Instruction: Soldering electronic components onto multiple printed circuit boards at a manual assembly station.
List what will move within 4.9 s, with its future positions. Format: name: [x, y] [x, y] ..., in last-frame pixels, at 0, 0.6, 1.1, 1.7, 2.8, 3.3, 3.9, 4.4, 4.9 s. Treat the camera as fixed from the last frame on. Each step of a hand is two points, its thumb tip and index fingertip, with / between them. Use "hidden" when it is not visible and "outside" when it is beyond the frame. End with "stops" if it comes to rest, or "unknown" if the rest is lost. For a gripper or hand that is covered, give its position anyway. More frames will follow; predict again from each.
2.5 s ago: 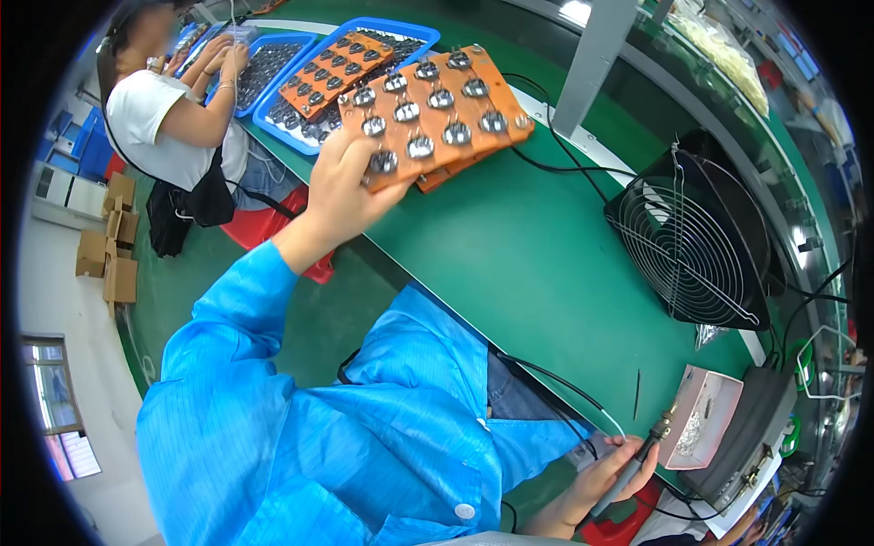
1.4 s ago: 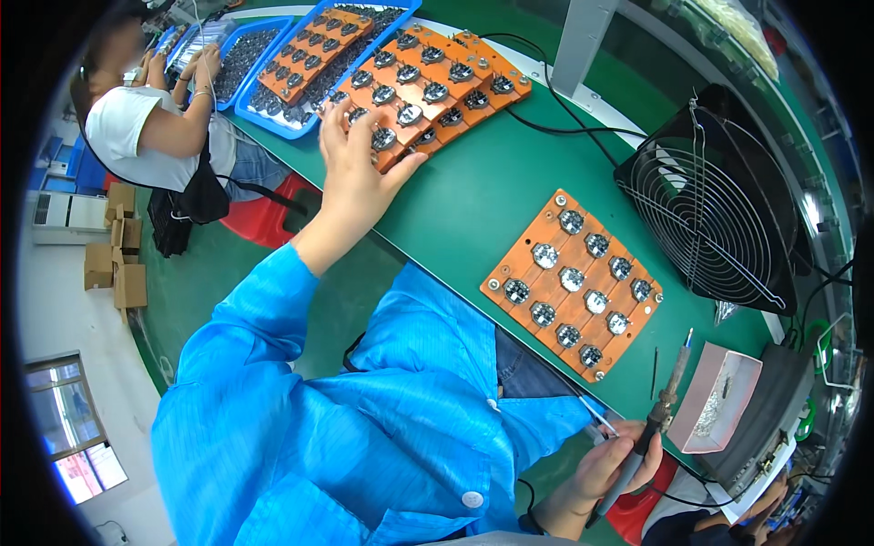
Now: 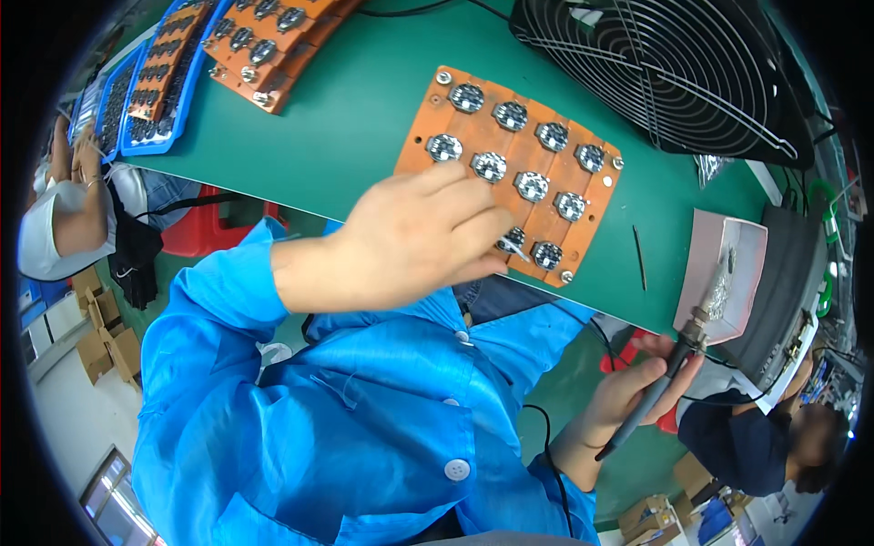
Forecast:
soldering iron: [680, 352] [671, 343] [652, 288] [643, 271] [653, 272] [629, 243] [630, 242] [631, 244] [604, 221]
solder wire feed tube: [503, 242] [522, 242] [560, 146] hidden hidden hidden hidden hidden hidden
left hand: [482, 260]/[504, 221] [507, 252]/[542, 215] [552, 151]/[566, 146] [543, 176]/[573, 162] [545, 180]/[568, 161] [519, 149]/[537, 135] [522, 161]/[532, 141] [504, 145]/[520, 127] [479, 120]/[484, 105]
right hand: [659, 364]/[707, 352] [672, 405]/[692, 341] [654, 326]/[672, 303] [637, 299]/[661, 285] [660, 298]/[674, 281] [627, 268]/[649, 249] [635, 270]/[653, 253] [639, 278]/[659, 258] [595, 244]/[621, 218]

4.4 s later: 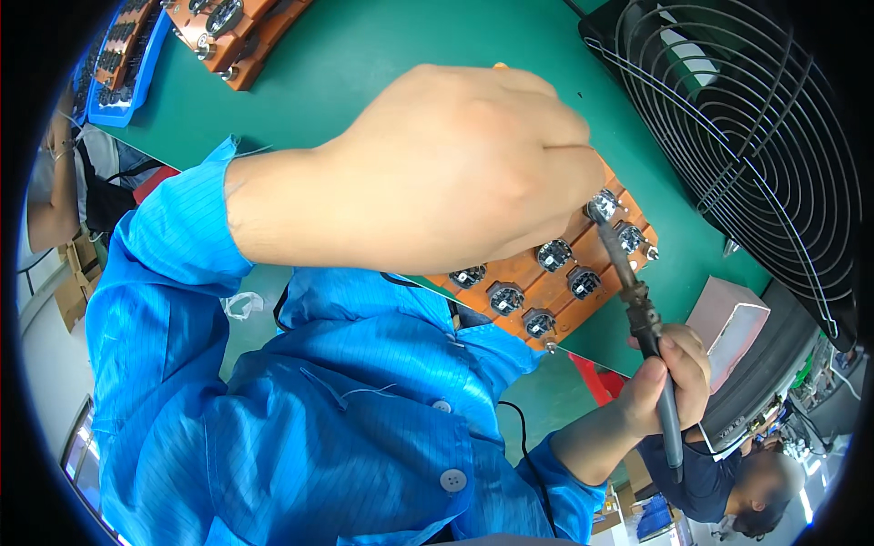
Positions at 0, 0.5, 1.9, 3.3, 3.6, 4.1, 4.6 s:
soldering iron: [645, 321] [627, 298] [611, 274] [607, 250] [610, 250] [645, 293] [632, 291]
left hand: [543, 188]/[572, 179] [520, 151]/[535, 139] [466, 108]/[483, 95] [466, 111]/[487, 83] [477, 129]/[497, 95] [499, 158]/[512, 114] [526, 173]/[542, 119]
right hand: [642, 363]/[666, 340] [610, 320]/[646, 300] [597, 313]/[636, 286] [597, 302]/[633, 270] [603, 312]/[639, 271] [649, 383]/[672, 324] [648, 343]/[659, 301]

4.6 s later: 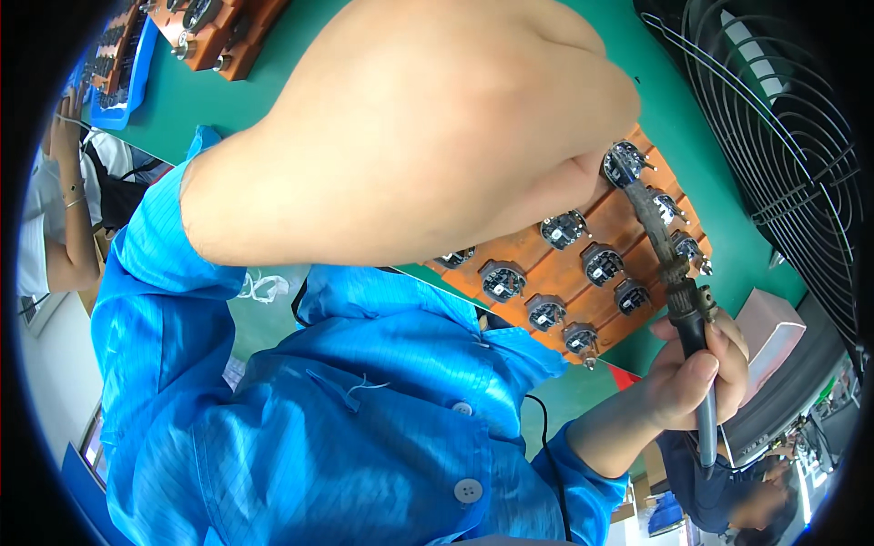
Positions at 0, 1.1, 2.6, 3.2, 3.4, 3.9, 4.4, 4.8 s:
soldering iron: [686, 311] [699, 443] [697, 364] [711, 377] [721, 371] stops
solder wire feed tube: hidden [457, 220] [406, 74] [464, 167] [484, 203] [526, 287] stops
orange jig with circuit boards: [553, 218] [603, 229] [622, 226] stops
left hand: [589, 180]/[612, 119] [451, 276]/[486, 228] [447, 66]/[453, 58] [649, 330]/[667, 317] [666, 344]/[675, 326] [607, 203]/[636, 173] [521, 177]/[574, 156] [522, 182]/[572, 158]
right hand: [698, 371]/[711, 323] [694, 462]/[713, 436] [688, 421]/[712, 386] [707, 404]/[714, 374] [710, 408]/[722, 374] stops

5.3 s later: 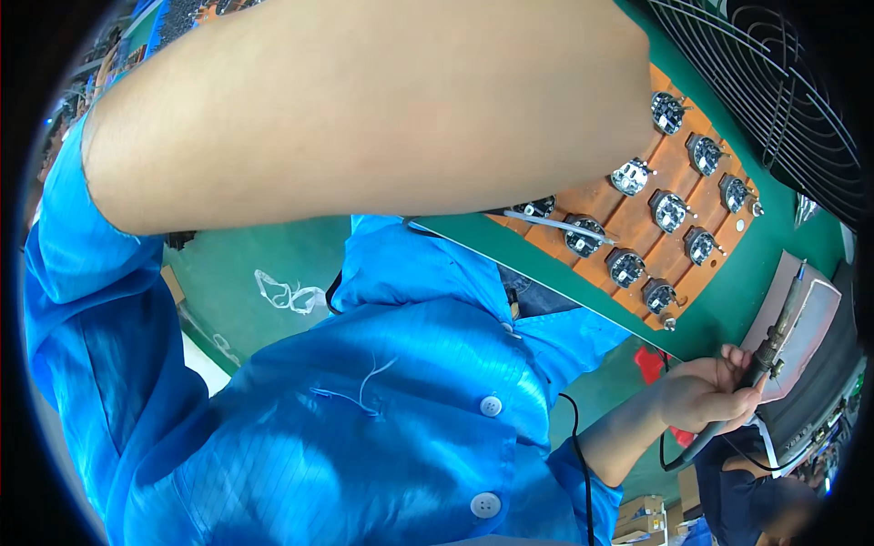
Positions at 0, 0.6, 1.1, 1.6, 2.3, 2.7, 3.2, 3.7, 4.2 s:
soldering iron: [761, 363] [761, 363] [755, 361] [755, 354] [739, 366] [676, 326] [656, 286] [661, 277] [654, 281]
solder wire feed tube: [526, 217] [526, 217] [526, 217] [526, 217] [459, 66] [447, 89] [503, 101] hidden hidden
left hand: [530, 127]/[557, 105] [516, 124]/[524, 99] outside outside [420, 84]/[450, 64] [466, 105]/[482, 86] [490, 106]/[505, 93] [492, 121]/[504, 104] [500, 134]/[516, 116]
right hand: [752, 406]/[763, 362] [754, 401]/[764, 357] [747, 402]/[757, 356] [750, 398]/[759, 350] [738, 450]/[752, 378] [669, 384]/[701, 340] [634, 317]/[678, 297] [641, 310]/[685, 289] [639, 312]/[679, 287]

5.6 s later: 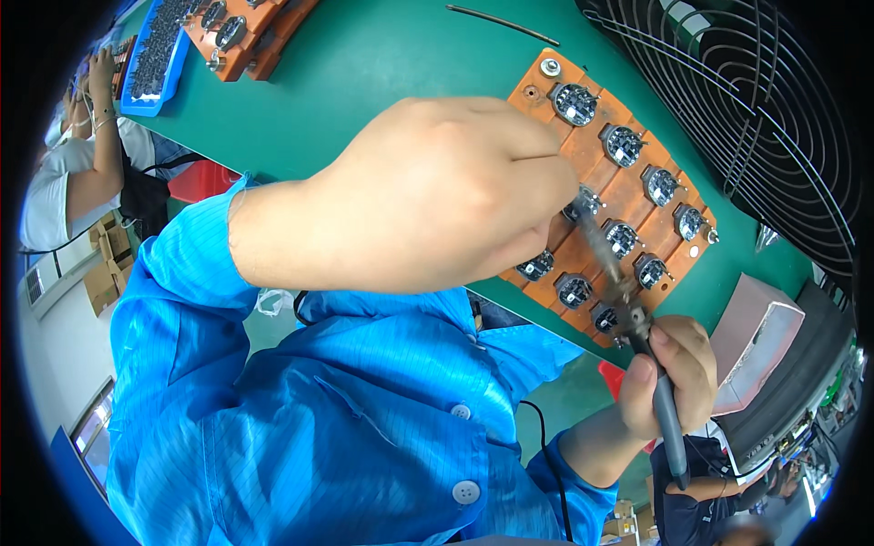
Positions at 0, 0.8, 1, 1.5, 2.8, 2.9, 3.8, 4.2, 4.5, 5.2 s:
soldering iron: [636, 332] [668, 355] [670, 363] [664, 356] [674, 372] [673, 368] [674, 365] [683, 377] [664, 351] [699, 429]
left hand: [524, 196]/[552, 188] [526, 199]/[554, 196] [550, 224]/[576, 221] [579, 224]/[606, 226] [598, 261]/[632, 269] [600, 256]/[633, 263] [605, 259]/[635, 265] [566, 237]/[598, 239] [552, 228]/[582, 232] [481, 245]/[516, 181]
right hand: [622, 353]/[656, 335] [664, 402]/[688, 372] [661, 396]/[686, 370] [651, 373]/[678, 355] [670, 401]/[689, 381] [667, 394]/[686, 375] [669, 392]/[688, 373] [681, 408]/[698, 381] [660, 371]/[683, 355] [691, 447]/[699, 439]

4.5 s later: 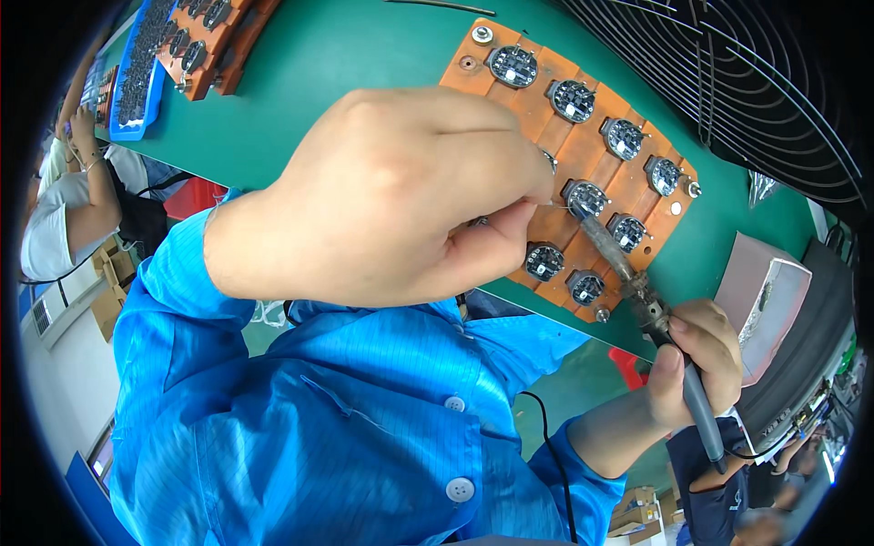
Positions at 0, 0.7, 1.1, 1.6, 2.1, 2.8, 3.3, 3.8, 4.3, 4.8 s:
soldering iron: [655, 325] [711, 413] [662, 372] [649, 331] [642, 413] [625, 380] [630, 384] [632, 382] [608, 360] [613, 361]
solder wire feed tube: hidden [424, 170] [482, 165] hidden hidden hidden hidden hidden hidden hidden
left hand: [500, 194]/[528, 191] [441, 227]/[459, 152] [490, 169]/[525, 158] [512, 166]/[547, 157] [491, 241]/[525, 237] [530, 265]/[553, 265] [538, 269]/[560, 269] [537, 274]/[571, 272] [485, 245]/[517, 243] [503, 249]/[532, 242]
right hand: [652, 347]/[679, 328] [703, 433]/[712, 424] [652, 401]/[681, 385] [637, 343]/[671, 336] [625, 448]/[659, 426] [613, 399]/[643, 391] [616, 406]/[649, 390] [620, 409]/[651, 394] [590, 378]/[627, 370] [590, 386]/[631, 375]

